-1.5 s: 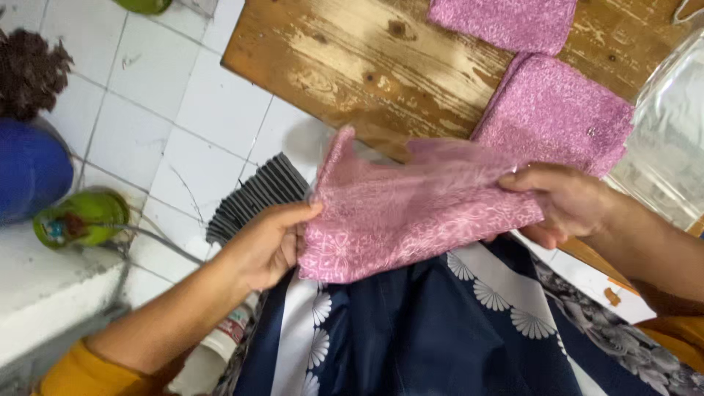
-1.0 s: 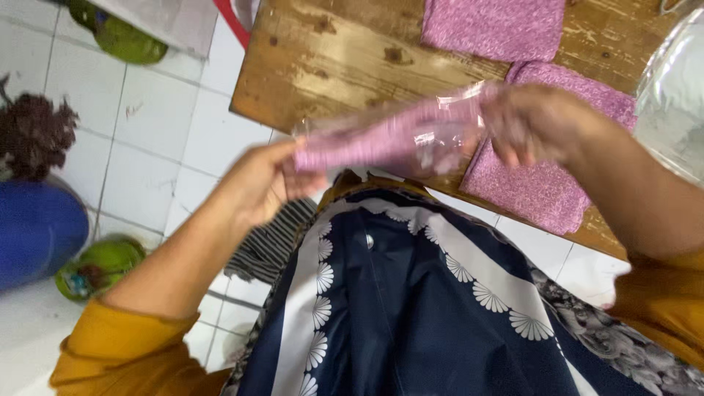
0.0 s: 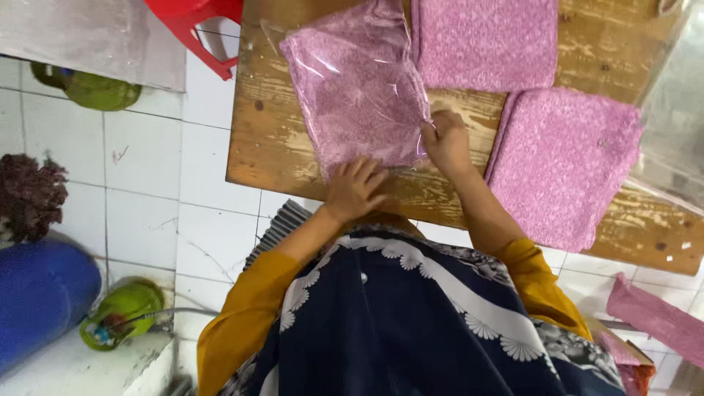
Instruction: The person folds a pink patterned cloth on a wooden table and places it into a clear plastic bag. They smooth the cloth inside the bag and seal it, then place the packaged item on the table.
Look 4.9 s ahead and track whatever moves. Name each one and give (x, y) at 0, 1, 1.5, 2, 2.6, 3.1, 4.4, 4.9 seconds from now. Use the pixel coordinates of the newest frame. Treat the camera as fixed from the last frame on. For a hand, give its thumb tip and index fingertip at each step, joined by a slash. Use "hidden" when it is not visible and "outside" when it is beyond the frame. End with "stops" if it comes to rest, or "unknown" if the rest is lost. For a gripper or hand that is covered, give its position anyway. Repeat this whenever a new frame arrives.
pink patterned cloth in clear plastic bag: (357, 93) (348, 101) (355, 79) (385, 81) (373, 66) (374, 94) (374, 108) (377, 103)
left hand: (379, 184)/(380, 159) (293, 61)/(265, 33) (311, 74)/(288, 48) (395, 156)/(396, 147) (393, 136)/(392, 122) outside (372, 5)/(378, 7) (379, 5)/outside
right hand: (424, 120)/(432, 115) (385, 38)/(391, 5) (403, 74)/(406, 63) (470, 133)/(474, 130) (359, 102)/(366, 70) (365, 101)/(364, 70) (382, 62)/(379, 42) (375, 64)/(387, 29)

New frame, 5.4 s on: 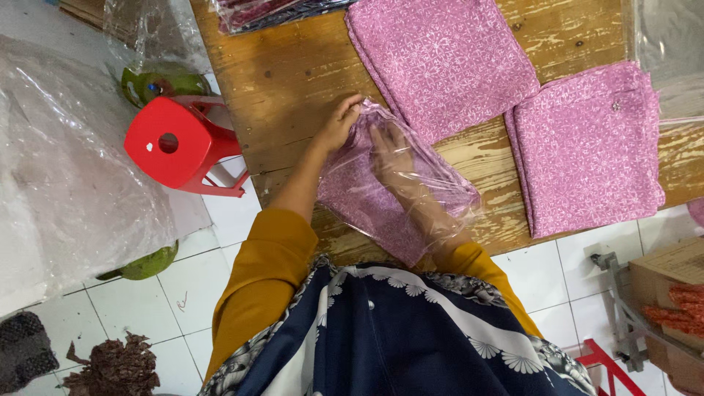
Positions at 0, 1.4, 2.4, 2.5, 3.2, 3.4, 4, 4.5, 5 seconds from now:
pink patterned cloth in clear plastic bag: (391, 181) (402, 191) (387, 193) (387, 192) (310, 258) (318, 245) (372, 207) (383, 199) (375, 191)
left hand: (357, 108)/(363, 98) (320, 215)/(322, 219) (332, 208)/(329, 204) (336, 206)/(336, 202) (296, 279)/(304, 267) (302, 256)/(308, 247) (421, 266)/(415, 253) (435, 253)/(431, 249) (448, 275)/(445, 269)
right hand: (382, 139)/(378, 125) (372, 204)/(375, 158) (433, 264)/(438, 238) (360, 262)/(355, 220) (344, 253)/(343, 213) (355, 237)/(357, 216) (471, 185)/(476, 186) (449, 251)/(442, 242) (375, 170)/(363, 151)

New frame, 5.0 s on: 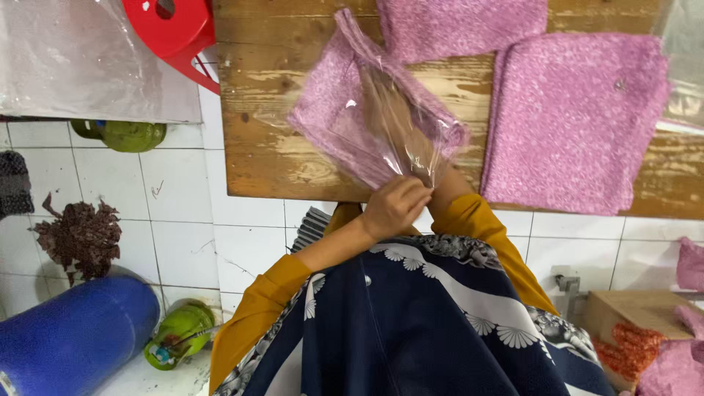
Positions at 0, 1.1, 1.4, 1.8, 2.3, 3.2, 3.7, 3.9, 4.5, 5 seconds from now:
pink patterned cloth in clear plastic bag: (372, 108) (397, 126) (385, 118) (376, 120) (401, 231) (333, 142) (335, 140) (336, 134) (331, 132) (329, 132)
left hand: (428, 199)/(427, 191) (319, 161)/(322, 163) (354, 185)/(359, 188) (369, 182)/(366, 182) (313, 234)/(334, 234) (307, 203)/(296, 193) (307, 145)/(292, 124) (313, 140)/(303, 120) (312, 134)/(301, 103) (296, 156)/(279, 130)
right hand: (374, 94)/(367, 68) (417, 184)/(425, 142) (492, 160)/(491, 171) (448, 121)/(451, 122) (480, 179)/(463, 188) (422, 169)/(433, 133) (357, 129)/(368, 88) (347, 123)/(354, 78) (367, 146)/(372, 108) (393, 134)/(407, 99)

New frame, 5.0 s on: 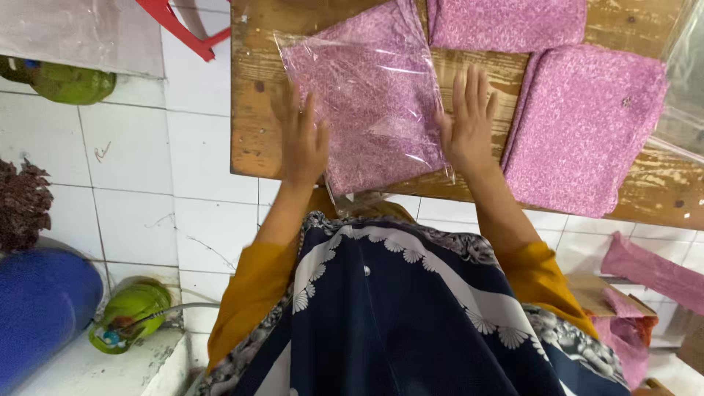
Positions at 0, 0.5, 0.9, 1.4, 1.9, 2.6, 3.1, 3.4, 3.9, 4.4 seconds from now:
pink patterned cloth in clear plastic bag: (368, 101) (360, 102) (372, 107) (391, 90) (394, 94) (396, 121) (401, 122) (402, 120) (406, 118) (410, 119)
left hand: (328, 123)/(313, 93) (338, 190)/(323, 178) (393, 192)/(398, 180) (434, 179)/(431, 170) outside (390, 20)/(391, 17) (401, 17)/(396, 29) (401, 10)/(396, 21) (405, 2)/(401, 14) (399, 2)/(400, 19)
right hand: (434, 111)/(456, 74) (419, 138)/(434, 100) (478, 136)/(483, 118) (386, 149)/(392, 123) (393, 89)/(383, 50) (366, 108)/(382, 70) (391, 85)/(390, 49) (397, 101)/(391, 58) (411, 76)/(400, 37) (407, 78)/(398, 43)

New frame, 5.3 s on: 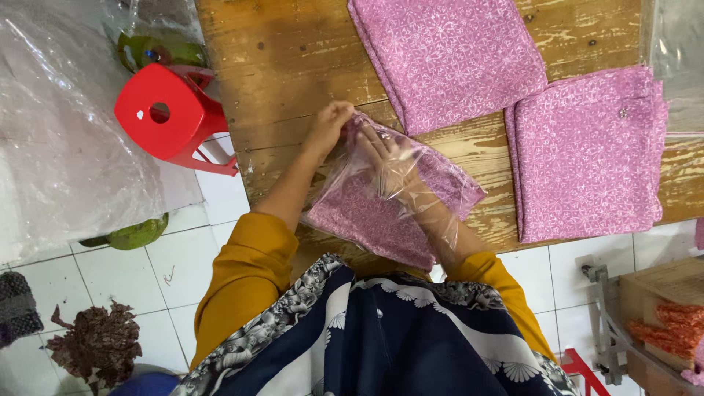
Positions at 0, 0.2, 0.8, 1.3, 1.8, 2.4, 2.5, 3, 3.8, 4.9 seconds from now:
pink patterned cloth in clear plastic bag: (391, 190) (391, 191) (394, 190) (382, 188) (384, 190) (388, 184) (388, 185) (394, 182) (380, 166) (365, 167)
left hand: (352, 108)/(356, 110) (361, 120)/(358, 102) (381, 147)/(380, 147) (340, 100)/(342, 94) (351, 110)/(355, 101) (345, 96)/(344, 87) (342, 95)/(341, 89) (361, 114)/(367, 99) (334, 208)/(334, 212) (356, 236)/(349, 239)
right hand: (356, 180)/(358, 136) (367, 153)/(362, 134) (386, 122)/(369, 117) (392, 126)/(377, 125) (388, 126)/(368, 121) (364, 186)/(358, 145) (371, 165)/(365, 134) (364, 170)/(370, 127) (524, 228)/(516, 216) (425, 190)/(430, 183)

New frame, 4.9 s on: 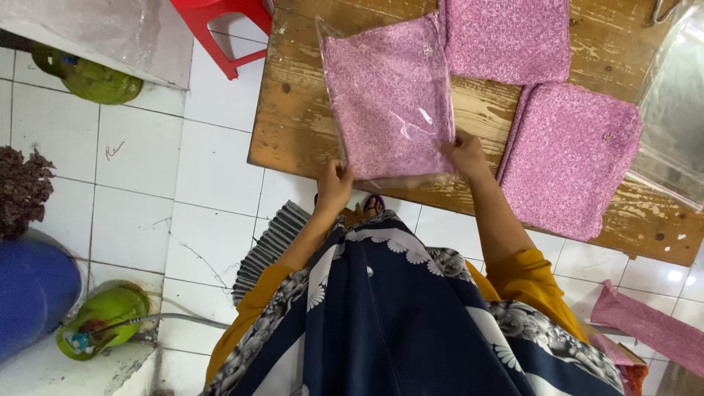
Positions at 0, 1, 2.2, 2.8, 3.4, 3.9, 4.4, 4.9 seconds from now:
pink patterned cloth in clear plastic bag: (388, 101) (391, 98) (351, 104) (356, 110) (364, 114) (399, 101) (408, 110) (401, 58)
right hand: (438, 144)/(443, 140) (477, 165)/(454, 164) (394, 25)/(399, 21) (431, 28)/(424, 33) (426, 25)/(434, 26) (476, 111)/(491, 97) (482, 145)/(495, 125) unknown

